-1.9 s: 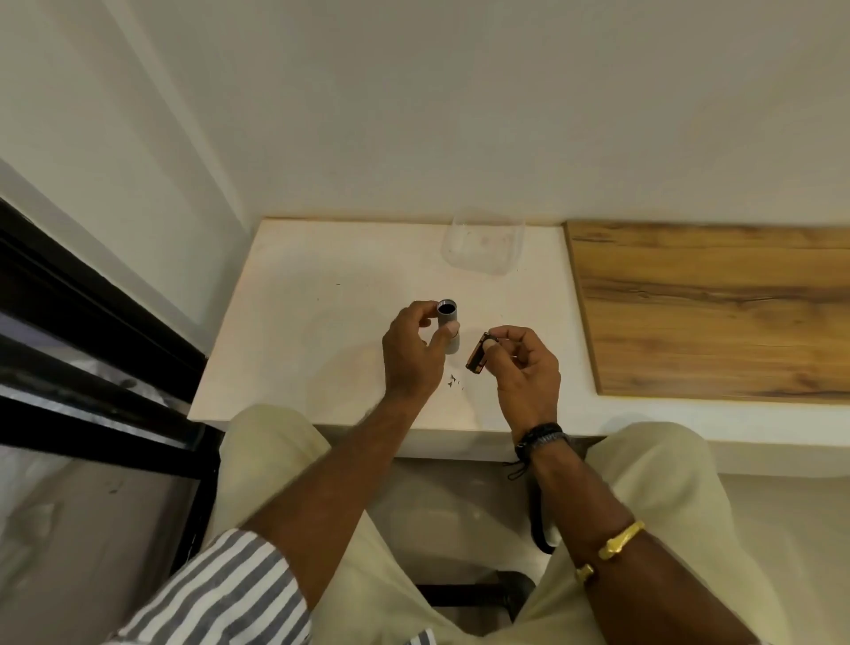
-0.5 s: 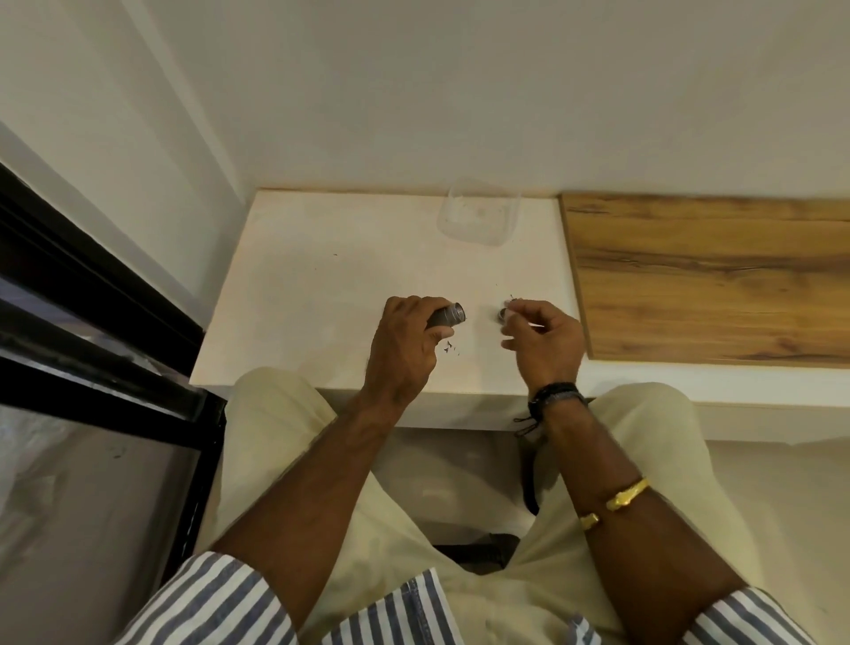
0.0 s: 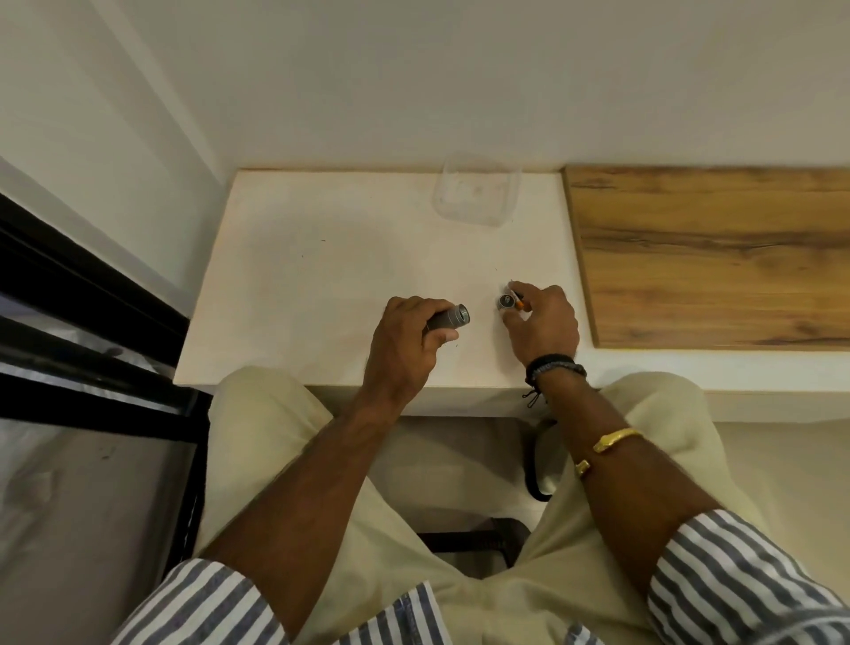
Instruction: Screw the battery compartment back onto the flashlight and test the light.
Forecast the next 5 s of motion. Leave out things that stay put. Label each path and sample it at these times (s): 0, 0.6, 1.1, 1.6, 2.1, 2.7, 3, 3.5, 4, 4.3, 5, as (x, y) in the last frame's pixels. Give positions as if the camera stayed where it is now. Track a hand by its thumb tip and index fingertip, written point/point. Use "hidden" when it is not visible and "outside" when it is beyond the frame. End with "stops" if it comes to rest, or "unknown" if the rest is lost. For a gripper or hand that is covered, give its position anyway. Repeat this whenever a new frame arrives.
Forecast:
silver flashlight end cap: (506, 302) (489, 306) (475, 321) (470, 324) (468, 329) (468, 332) (470, 321) (469, 324) stops
right hand: (507, 305)/(510, 285) (483, 313)/(495, 305) (469, 331)/(473, 304) (471, 332)/(471, 308) (469, 325)/(473, 320) (467, 321)/(474, 329) (476, 333)/(470, 312) (468, 335)/(474, 313) (467, 336)/(469, 313) (470, 320)/(474, 331) (466, 337)/(465, 318)

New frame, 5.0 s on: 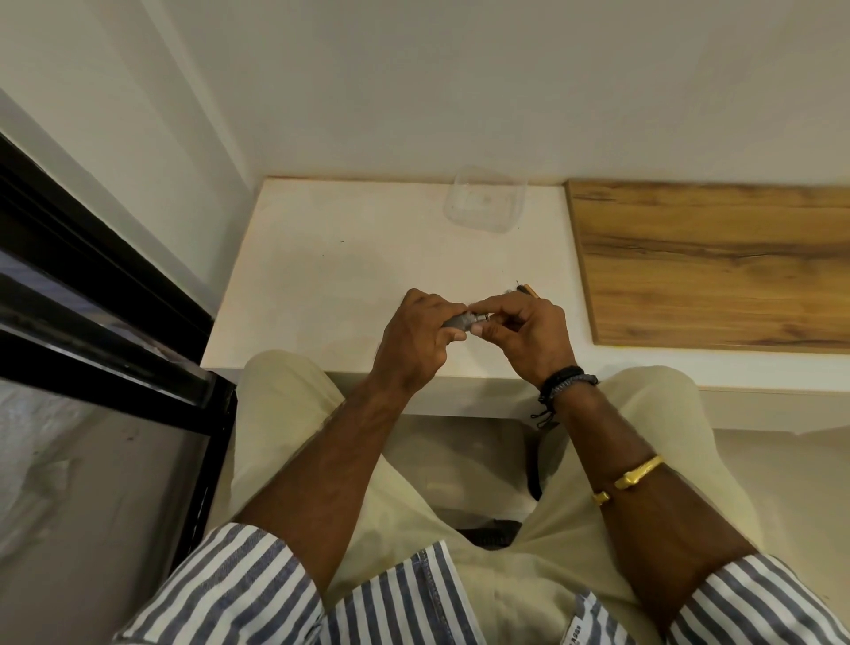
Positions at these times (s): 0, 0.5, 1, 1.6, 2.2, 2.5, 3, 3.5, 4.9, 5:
right hand: (475, 325)/(474, 309) (479, 306)/(486, 320) (483, 320)/(479, 299) (480, 324)/(474, 302) (482, 326)/(476, 303) (487, 296)/(491, 338) (479, 306)/(480, 317) (481, 319)/(476, 302) (481, 307)/(501, 334) (482, 305)/(502, 338)

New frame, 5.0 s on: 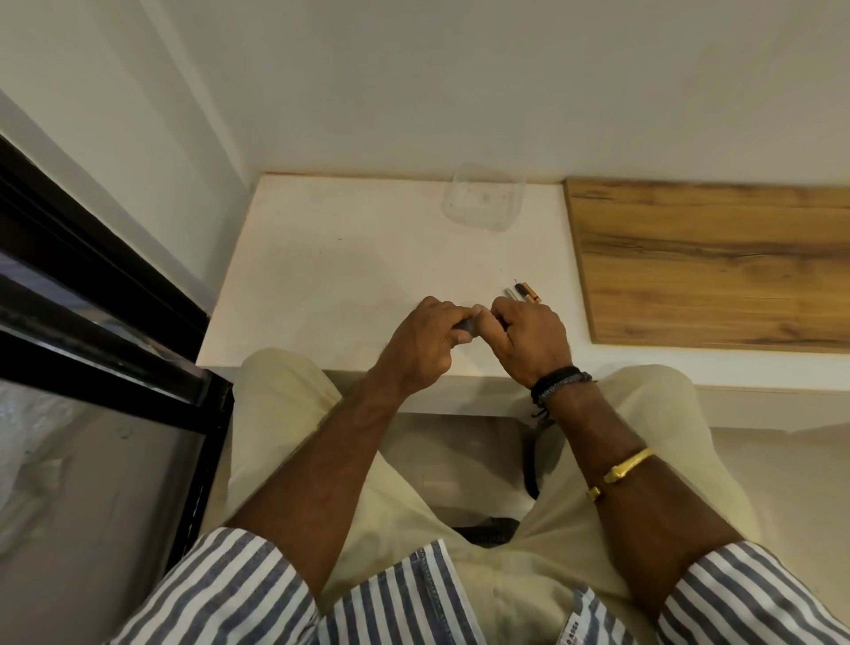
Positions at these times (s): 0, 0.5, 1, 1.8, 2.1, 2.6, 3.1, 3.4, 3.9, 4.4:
silver flashlight: (465, 323) (464, 310) (506, 312) (511, 311) (509, 312) (509, 310) (502, 283) (512, 265) (523, 273) (519, 273)
silver flashlight end cap: hidden (486, 302) (543, 299) (549, 301) (549, 303) (548, 299) (527, 278) (547, 275) (558, 273) (548, 272)
left hand: (458, 330)/(470, 314) (464, 316)/(468, 300) (371, 273)/(415, 281) (372, 266)/(419, 283) (370, 270)/(417, 285) (370, 265)/(421, 282) (348, 267)/(396, 280) stops
right hand: (481, 303)/(501, 335) (470, 305)/(473, 304) (538, 289)/(526, 290) (547, 296)/(534, 292) (544, 298)/(532, 295) (548, 292)/(531, 292) (490, 284)/(503, 264) (507, 268)/(523, 255) (521, 267)/(531, 257) (515, 271)/(524, 257)

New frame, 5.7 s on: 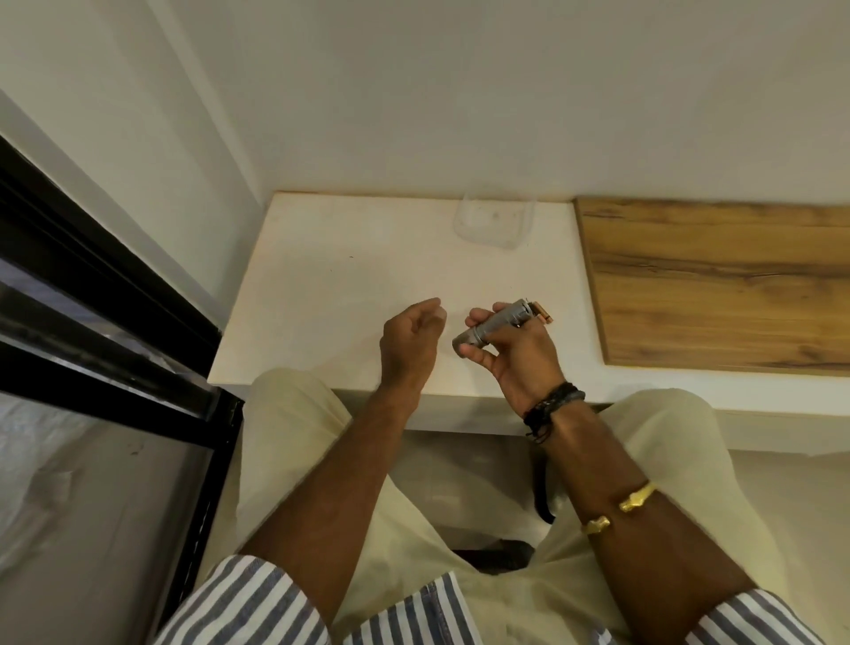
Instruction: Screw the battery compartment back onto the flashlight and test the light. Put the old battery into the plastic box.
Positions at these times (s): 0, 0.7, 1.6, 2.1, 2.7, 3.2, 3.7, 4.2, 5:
silver flashlight: (493, 326) (427, 230) (404, 181) stops
silver flashlight end cap: (522, 310) (429, 214) (403, 163) stops
black and copper battery: (538, 314) (538, 314) (538, 314) (538, 314) (538, 314) (538, 314) (541, 320) (544, 323) (509, 288)
copper-colored battery: (543, 313) (543, 313) (543, 313) (543, 313) (543, 313) (543, 313) (540, 309) (538, 314) (520, 291)
left hand: (444, 308)/(438, 300) (424, 223)/(420, 207) (401, 177)/(397, 161) (400, 181)/(384, 169) (481, 267)/(479, 258) (522, 318)/(515, 291) (535, 309)/(535, 308) (531, 312)/(530, 307) (504, 293)/(502, 280)
right hand: (483, 332)/(489, 311) (429, 240)/(430, 217) (402, 185)/(406, 171) (413, 190)/(422, 172) (501, 255)/(502, 244) (532, 328)/(556, 311) (537, 319)/(542, 320) (533, 323)/(536, 320) (505, 295)/(510, 294)

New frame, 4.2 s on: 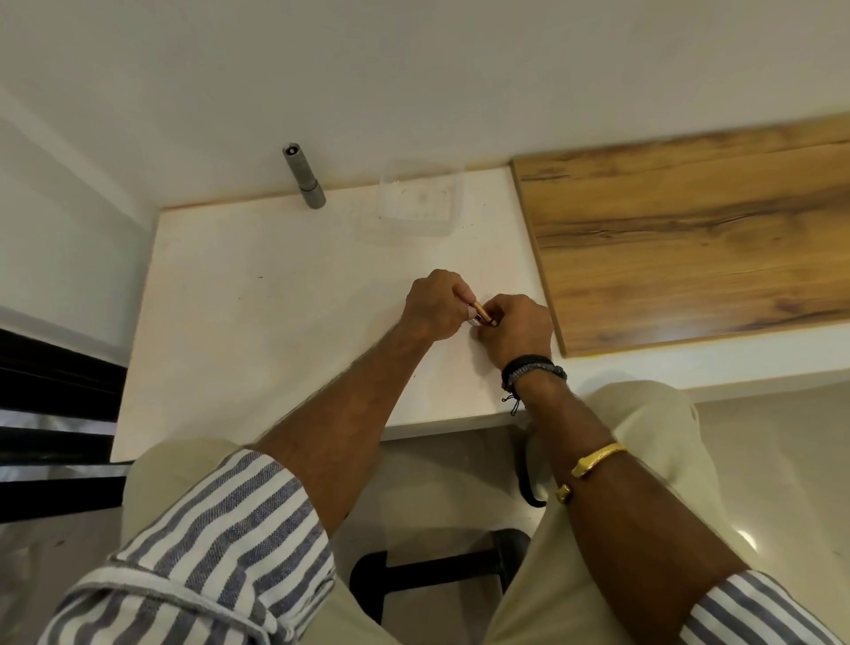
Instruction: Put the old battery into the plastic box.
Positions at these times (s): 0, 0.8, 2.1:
black and copper battery: (489, 321) (440, 290) (412, 216)
copper-colored battery: (481, 311) (454, 290) (403, 188)
left hand: (471, 311)/(469, 305) (434, 298)/(431, 282) (384, 209)/(381, 210)
right hand: (476, 322)/(480, 318) (437, 298)/(443, 296) (463, 194)/(463, 174)

